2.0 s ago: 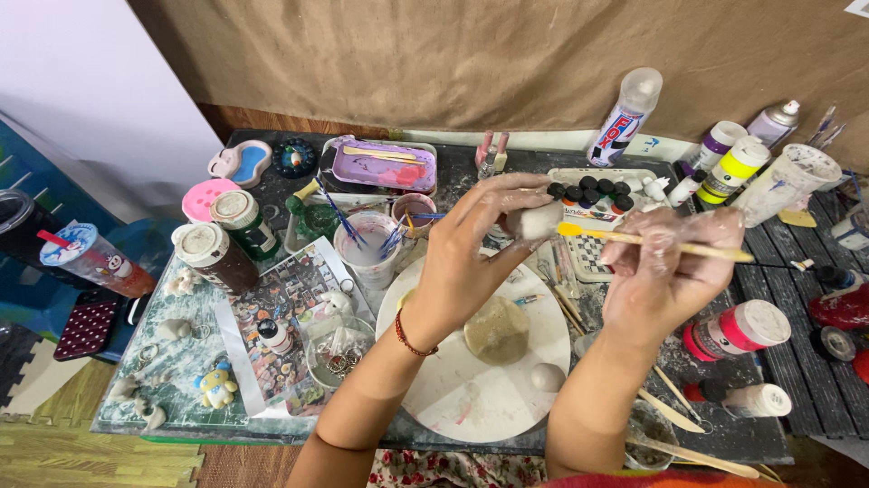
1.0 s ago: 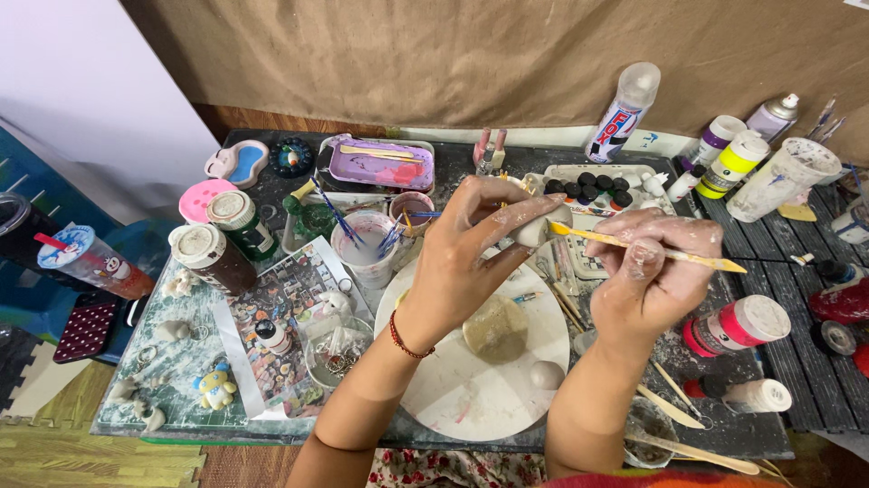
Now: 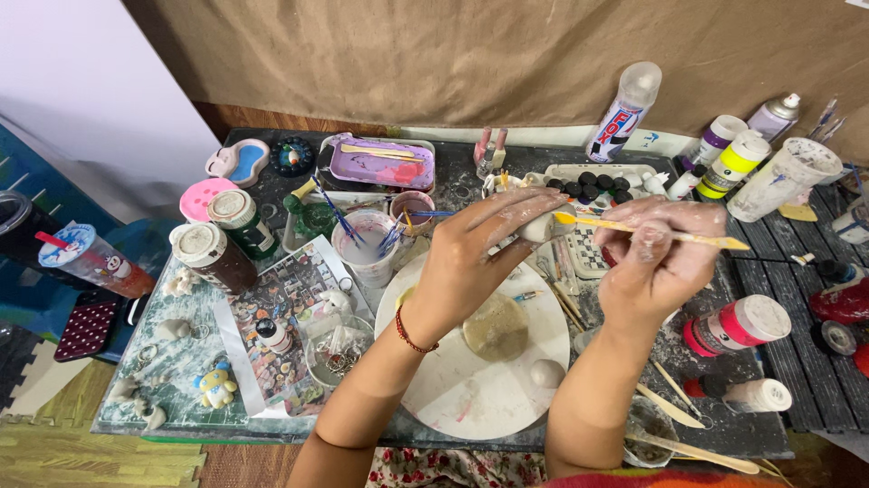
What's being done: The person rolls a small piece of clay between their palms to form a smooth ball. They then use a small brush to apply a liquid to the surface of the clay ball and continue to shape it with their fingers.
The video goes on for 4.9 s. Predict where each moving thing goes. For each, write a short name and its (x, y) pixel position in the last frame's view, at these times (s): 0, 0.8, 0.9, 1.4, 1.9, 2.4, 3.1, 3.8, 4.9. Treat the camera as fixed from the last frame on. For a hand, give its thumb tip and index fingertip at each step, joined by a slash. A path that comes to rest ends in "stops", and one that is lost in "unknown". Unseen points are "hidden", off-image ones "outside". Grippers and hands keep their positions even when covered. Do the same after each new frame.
yellow sculpting tool: (650, 232) (642, 240) (637, 234) (649, 227) (658, 235) (659, 239) (673, 230) (669, 225) (634, 267)
right hand: (658, 230)/(656, 222) (652, 241)/(646, 231) (643, 235)/(640, 226) (666, 225)/(651, 224) (688, 219)/(662, 226) (675, 241)/(663, 234) (687, 222)/(665, 226) (691, 207)/(669, 221) (650, 250)/(674, 270)

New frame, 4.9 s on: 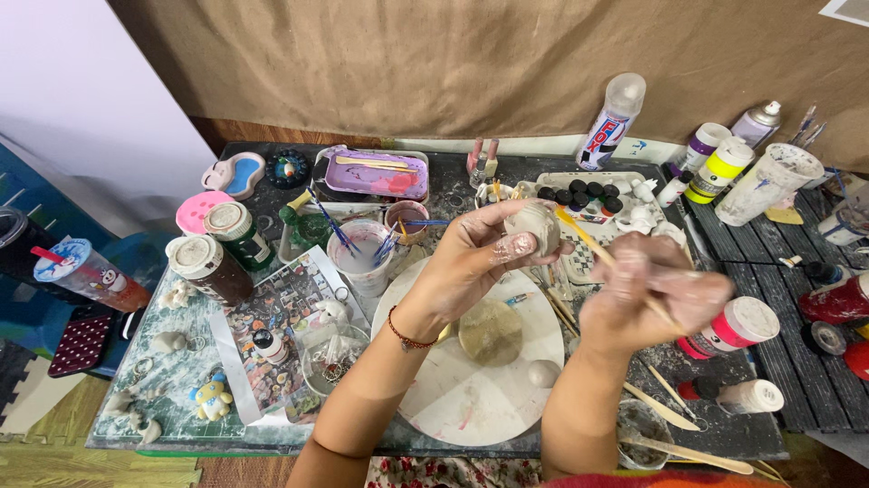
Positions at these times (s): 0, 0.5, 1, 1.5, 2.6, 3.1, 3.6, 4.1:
gray clay heart: (532, 229) (521, 219) (519, 217) (517, 215) (513, 221) (521, 225) (508, 245) (508, 247)
yellow sculpting tool: (621, 271) (604, 285) (587, 280) (579, 254) (610, 280) (664, 230) (634, 256) (610, 256)
left hand: (525, 241)/(545, 209) (514, 227)/(532, 205) (509, 221)/(529, 201) (511, 215)/(530, 200) (516, 232)/(527, 204) (529, 246)/(536, 200) (507, 218)/(537, 209) (507, 223)/(542, 229)
right hand: (635, 254)/(659, 273) (608, 258)/(631, 282) (595, 254)/(613, 287) (586, 240)/(614, 267) (628, 256)/(669, 266) (685, 236)/(676, 235) (665, 258)/(652, 251) (625, 263)/(623, 251)

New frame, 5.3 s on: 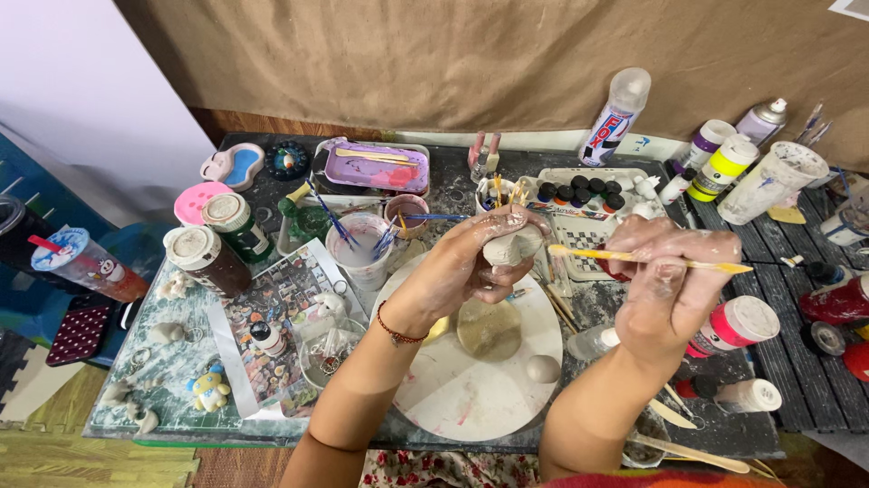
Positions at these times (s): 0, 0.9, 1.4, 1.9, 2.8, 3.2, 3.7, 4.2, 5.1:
gray clay heart: (512, 245) (512, 249) (517, 246) (519, 252) (536, 250) (548, 220) (515, 202) (504, 200) (523, 206)
yellow sculpting tool: (649, 259) (612, 250) (672, 259) (648, 241) (655, 250) (671, 216) (561, 225) (548, 215) (655, 235)
left hand: (509, 217)/(543, 228) (506, 220)/(546, 231) (507, 223)/(541, 224) (524, 227)/(542, 239) (532, 241)/(546, 215) (528, 228)/(543, 192) (503, 216)/(505, 181) (493, 209)/(490, 179) (490, 202)/(522, 173)
right hand: (662, 265)/(655, 256) (631, 257)/(629, 247) (688, 252)/(738, 222) (662, 235)/(676, 228) (691, 243)/(717, 214) (655, 246)/(663, 237) (530, 242)/(548, 248) (520, 238)/(539, 240) (652, 262)/(642, 242)

